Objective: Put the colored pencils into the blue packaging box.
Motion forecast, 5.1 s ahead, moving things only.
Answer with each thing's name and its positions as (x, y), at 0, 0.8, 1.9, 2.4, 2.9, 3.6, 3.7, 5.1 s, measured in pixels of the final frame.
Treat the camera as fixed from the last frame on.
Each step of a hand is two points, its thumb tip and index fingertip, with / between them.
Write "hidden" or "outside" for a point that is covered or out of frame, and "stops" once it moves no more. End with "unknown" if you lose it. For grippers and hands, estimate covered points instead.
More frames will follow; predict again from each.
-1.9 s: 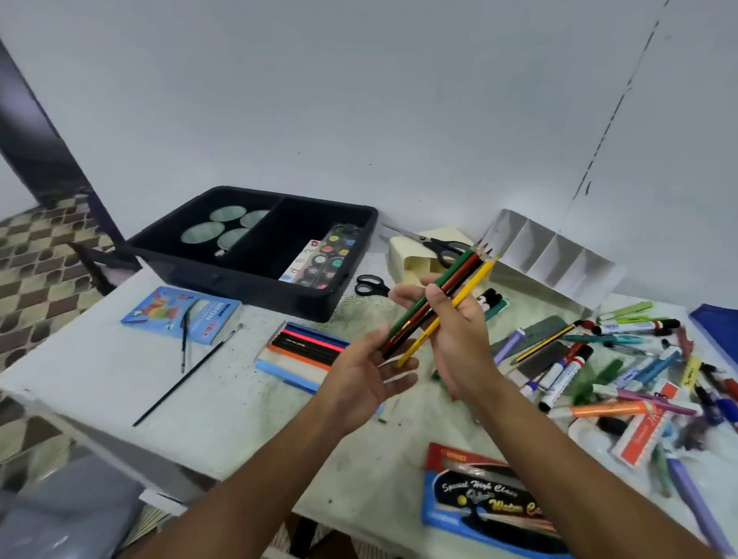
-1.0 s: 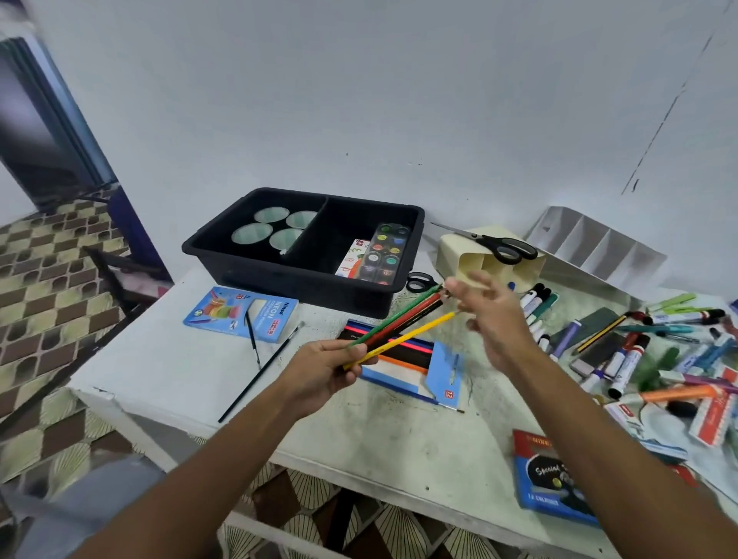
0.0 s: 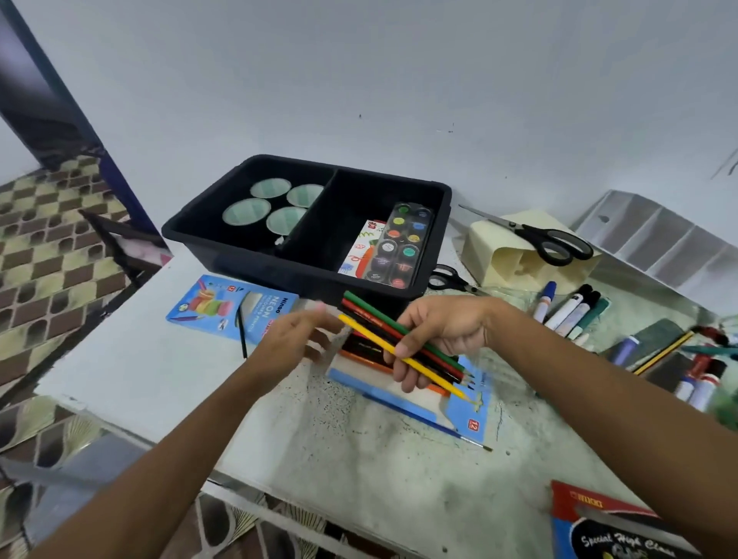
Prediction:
bunch of colored pencils: (404, 343) (396, 377) (400, 384) (398, 381) (395, 386) (393, 382) (392, 381) (392, 390)
blue inner pencil tray: (409, 386) (409, 386) (410, 377) (413, 376) (410, 376) (406, 371) (401, 370) (400, 378)
left hand: (326, 307)/(342, 330) (331, 358)/(334, 344) (419, 429)/(415, 371) (418, 430)/(420, 367) (418, 429)/(422, 375) (389, 389)/(393, 341) (384, 389)/(387, 335) (374, 406)/(388, 353)
right hand: (395, 358)/(389, 367) (374, 374)/(386, 387) (443, 346)/(429, 361) (438, 370)/(430, 370) (492, 390)/(474, 385) (394, 409)/(400, 347) (397, 408)/(404, 343) (414, 399)/(416, 342)

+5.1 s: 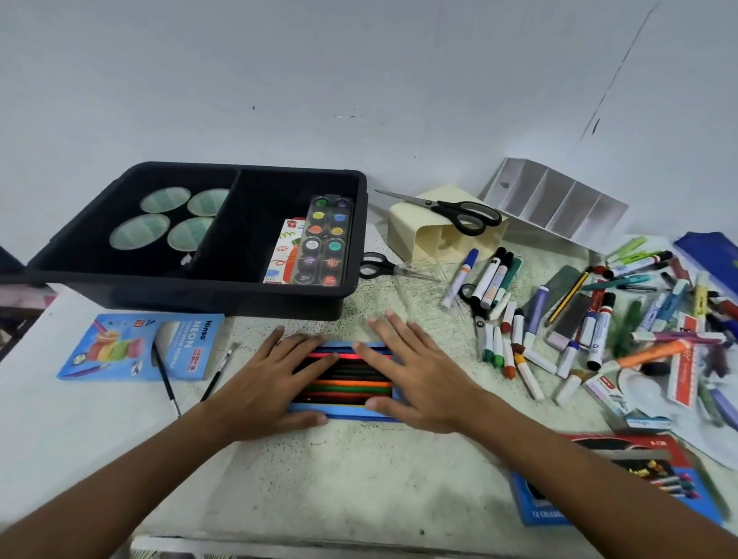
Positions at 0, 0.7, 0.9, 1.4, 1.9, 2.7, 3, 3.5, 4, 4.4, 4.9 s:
bunch of colored pencils: (344, 392) (315, 417) (317, 412) (322, 390) (311, 381) (298, 357) (309, 361) (313, 355) (314, 354) (316, 358) (258, 376)
blue inner pencil tray: (348, 380) (319, 405) (325, 400) (325, 374) (314, 369) (305, 350) (313, 352) (318, 347) (317, 347) (320, 350) (261, 365)
blue neon pencil box: (143, 346) (143, 346) (143, 346) (143, 346) (143, 346) (143, 346) (144, 381) (123, 396) (119, 382) (119, 382) (136, 375)
short black paintbrush: (166, 382) (166, 382) (166, 382) (166, 382) (166, 382) (173, 387) (229, 437) (234, 405) (272, 436) (289, 435) (265, 433)
left hand: (328, 412)/(333, 355) (313, 439)/(315, 369) (317, 429)/(315, 361) (323, 398)/(313, 329) (276, 383)/(263, 316) (171, 391)/(177, 381) (229, 431)/(226, 427) (228, 400)/(232, 398) (257, 425)/(266, 420) (278, 436)/(275, 416) (166, 412)/(167, 326)
right hand: (367, 396)/(358, 338) (337, 426)/(319, 356) (344, 410)/(327, 345) (343, 410)/(318, 352) (334, 396)/(309, 360) (327, 373)/(306, 336) (333, 374)/(316, 335) (338, 373)/(321, 335) (338, 373)/(323, 333) (340, 378)/(325, 336) (284, 391)/(270, 347)

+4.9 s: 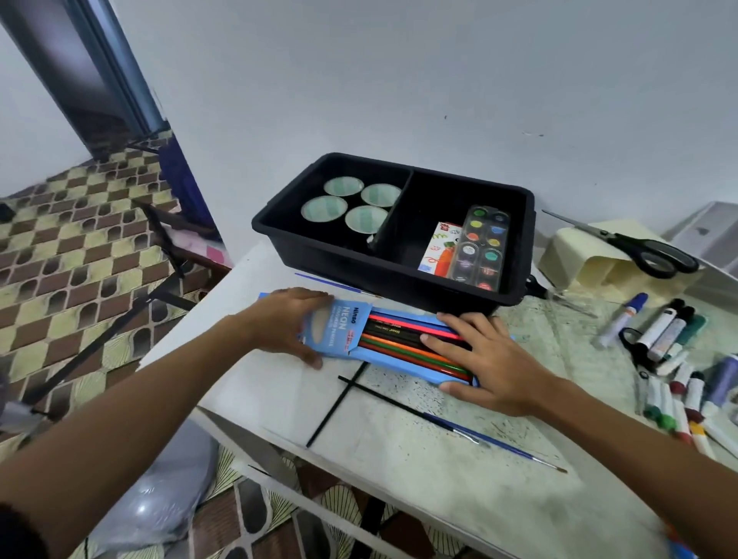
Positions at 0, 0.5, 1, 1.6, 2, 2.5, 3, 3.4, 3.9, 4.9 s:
bunch of colored pencils: (413, 356) (387, 347) (383, 352) (380, 355) (362, 357) (350, 339) (347, 336) (302, 328) (303, 323) (294, 313)
blue inner pencil tray: (417, 347) (394, 338) (390, 341) (385, 344) (371, 347) (356, 328) (353, 324) (363, 324) (363, 314) (349, 288)
blue neon pencil box: (311, 325) (280, 324) (274, 325) (277, 329) (288, 336) (289, 323) (283, 321) (293, 323) (294, 317) (285, 321)
left hand: (323, 362)/(333, 292) (288, 359)/(307, 286) (283, 357)/(306, 287) (286, 362)/(310, 292) (301, 367)/(324, 300) (304, 352)/(320, 291) (299, 351)/(315, 289) (308, 354)/(322, 289) (314, 348)/(324, 283) (310, 338)/(304, 277)
right hand: (439, 377)/(424, 334) (411, 367)/(402, 327) (410, 370)/(398, 328) (404, 372)/(394, 337) (380, 375)/(379, 323) (349, 347)/(355, 285) (383, 330)/(395, 290) (363, 332)/(373, 295) (367, 313)/(379, 282) (326, 315)/(332, 298)

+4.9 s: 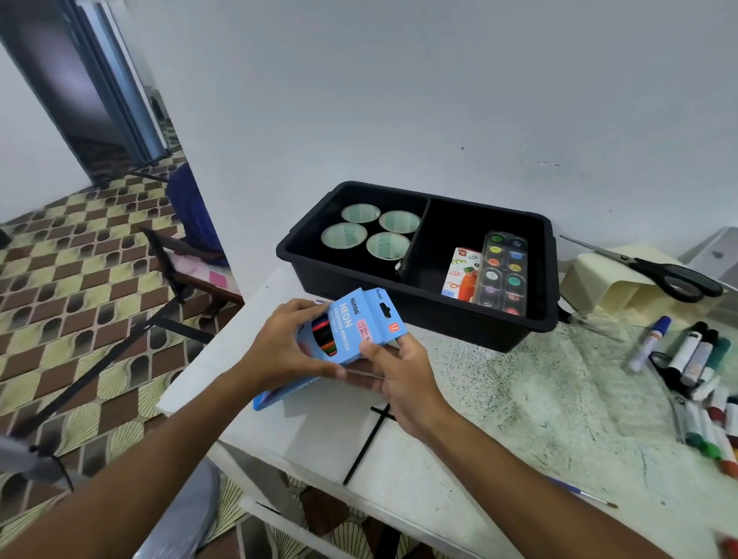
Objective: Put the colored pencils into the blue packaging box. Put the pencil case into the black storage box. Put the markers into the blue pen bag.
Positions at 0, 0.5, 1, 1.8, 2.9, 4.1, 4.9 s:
bunch of colored pencils: (326, 341) (340, 285) (478, 244) (505, 259) stops
blue inner pencil tray: (381, 315) (361, 233) (476, 209) (506, 233) stops
blue neon pencil box: (321, 349) (321, 309) (469, 264) (498, 271) stops
clear plastic marker tray: hidden hidden hidden hidden hidden (715, 396) (599, 398)
left hand: (344, 367)/(333, 304) (305, 325)/(312, 253) (462, 281)/(479, 221) (492, 290)/(494, 238) (497, 292)/(493, 261) (613, 418)/(670, 354) (566, 422)/(572, 396)
right hand: (360, 343)/(363, 324) (375, 257)/(374, 241) (473, 298)/(492, 241) (499, 310)/(506, 277) (522, 284)/(527, 270) outside/(689, 383) (664, 413)/(627, 386)

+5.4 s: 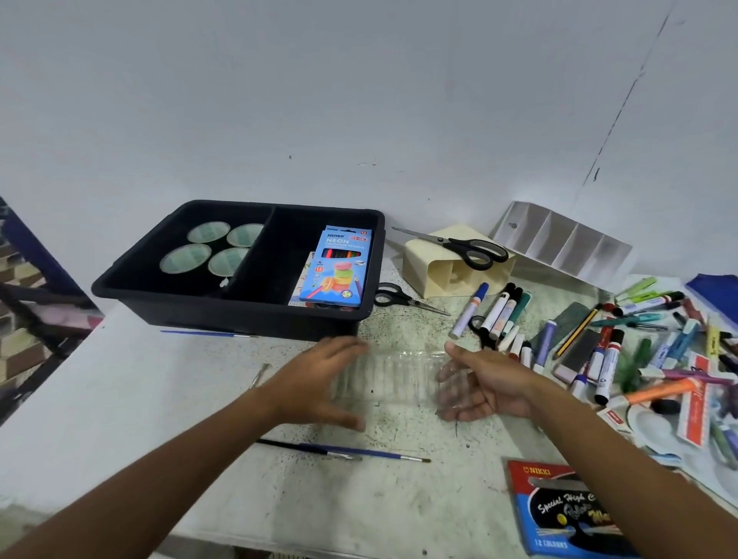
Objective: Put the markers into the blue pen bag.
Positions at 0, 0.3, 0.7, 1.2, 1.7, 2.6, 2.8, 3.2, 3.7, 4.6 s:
clear plastic marker tray: (398, 380) (387, 386) (381, 377) (388, 386) stops
short white marker with yellow cap: (537, 411) (537, 411) (537, 411) (537, 411) (541, 419) (346, 369) (337, 367) (339, 376) (334, 377) (333, 378)
short white marker with brown cap: hidden hidden (549, 394) (549, 394) (547, 394) (387, 363) (371, 364) (354, 372) (347, 379) (345, 372)
left hand: (367, 422)/(370, 344) (353, 415)/(354, 355) (357, 399)/(355, 358) (474, 403)/(478, 384) (540, 419)/(544, 407) (356, 372)/(352, 349) (348, 368)/(339, 348) (344, 370)/(343, 344) (331, 403)/(335, 380) (332, 403)/(340, 373)
right hand: (444, 345)/(439, 381) (426, 356)/(446, 352) (413, 394)/(410, 348) (550, 376)/(543, 371) (551, 394)/(557, 391) (398, 350)/(397, 345) (379, 346)/(378, 345) (366, 350)/(358, 354) (350, 369)/(348, 359) (335, 383)/(341, 363)

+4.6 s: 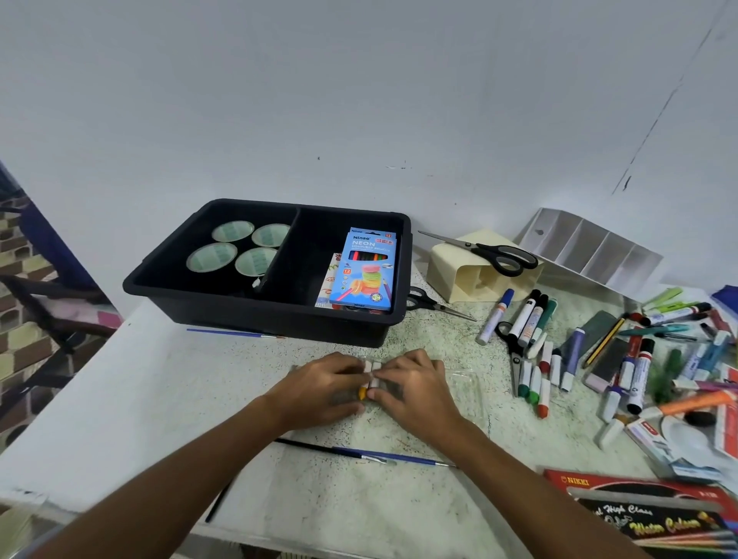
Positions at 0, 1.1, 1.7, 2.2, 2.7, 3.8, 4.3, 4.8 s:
left hand: (362, 407)/(370, 377) (365, 406)/(365, 366) (362, 408)/(366, 373) (363, 403)/(365, 372) (364, 402)/(371, 373) (370, 405)/(366, 350) (368, 407)/(363, 353) (369, 412)/(371, 383)
right hand: (366, 386)/(370, 366) (374, 385)/(372, 366) (367, 391)/(370, 363) (372, 391)/(373, 373) (371, 392)/(371, 372) (372, 387)/(368, 363) (374, 395)/(365, 373) (383, 395)/(380, 377)

